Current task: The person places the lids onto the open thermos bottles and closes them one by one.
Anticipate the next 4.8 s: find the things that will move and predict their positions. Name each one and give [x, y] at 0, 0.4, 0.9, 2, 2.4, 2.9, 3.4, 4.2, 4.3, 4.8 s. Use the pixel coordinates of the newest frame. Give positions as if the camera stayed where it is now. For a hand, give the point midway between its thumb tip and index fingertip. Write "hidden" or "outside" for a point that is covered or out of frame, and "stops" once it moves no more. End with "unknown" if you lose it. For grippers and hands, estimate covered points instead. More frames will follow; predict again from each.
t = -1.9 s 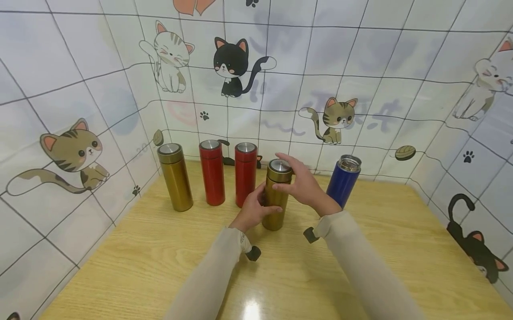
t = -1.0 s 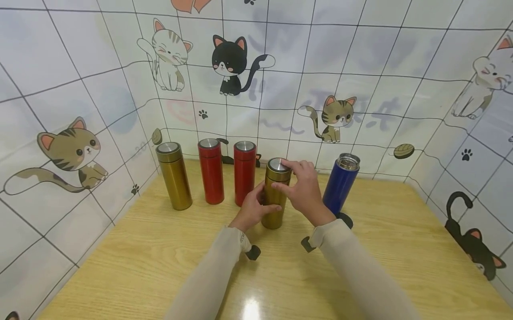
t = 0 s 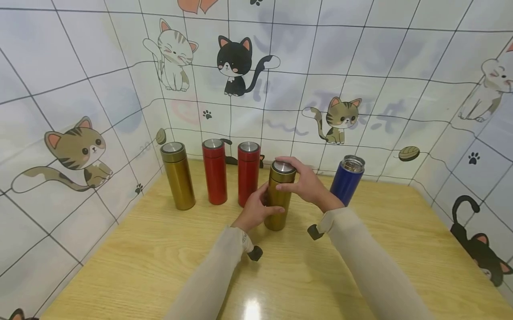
gold thermos bottle: [278, 201] [278, 200] [278, 201] [278, 201] [278, 200] [279, 190] [278, 185] stops
gold thermos lid: [283, 171] [283, 170] [283, 171] [282, 170] [282, 169] [282, 162] [282, 158] stops
left hand: [285, 193] [284, 193] [284, 193] [285, 194] [284, 192] [282, 185] [281, 182] [278, 182] [276, 182] [273, 187]
right hand: [279, 172] [281, 173] [283, 174] [285, 172] [284, 170] [284, 162] [287, 157] [295, 173] [297, 176] [320, 189]

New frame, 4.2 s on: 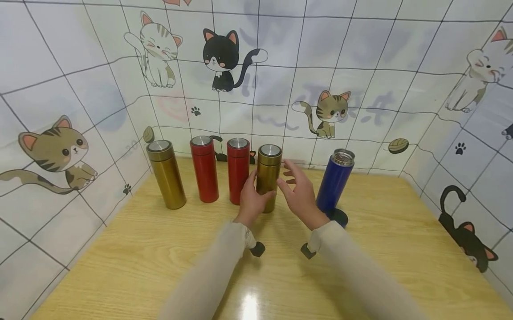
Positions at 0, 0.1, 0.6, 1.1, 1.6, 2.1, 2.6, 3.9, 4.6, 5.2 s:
blue thermos bottle: [335, 180] [335, 180] [335, 180] [335, 180] [335, 180] [335, 180] [335, 180] [335, 178] [330, 180] [324, 183]
left hand: [269, 179] [267, 178] [263, 184] [276, 193] [288, 192] [306, 195] [317, 188] [334, 180] [329, 182] [324, 183]
right hand: [284, 169] [287, 172] [310, 184] [330, 199] [330, 210] [332, 216] [334, 218] [337, 222] [341, 220] [341, 208]

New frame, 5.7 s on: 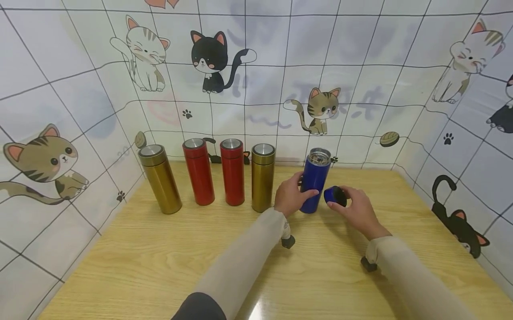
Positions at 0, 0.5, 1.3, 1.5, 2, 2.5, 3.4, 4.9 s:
blue thermos bottle: [314, 180] [314, 182] [312, 183] [312, 184] [310, 186] [310, 187] [310, 191] [308, 195]
blue thermos lid: [335, 196] [335, 190] [334, 186] [335, 182] [333, 174] [331, 163] [322, 159] [316, 164]
left hand: [316, 181] [314, 182] [313, 184] [312, 185] [313, 187] [311, 188] [311, 191] [318, 174]
right hand: [336, 195] [338, 190] [338, 185] [338, 181] [337, 173] [336, 162] [324, 155] [313, 162]

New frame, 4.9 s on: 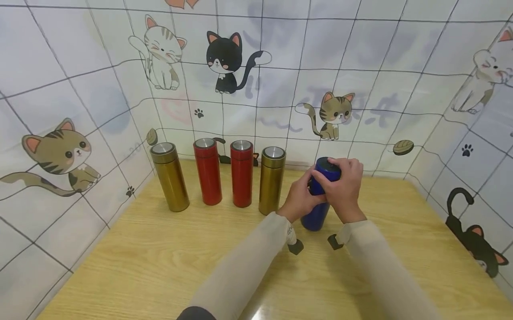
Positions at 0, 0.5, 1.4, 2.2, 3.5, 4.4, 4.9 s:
right hand: [324, 167] [335, 170] [332, 172] stops

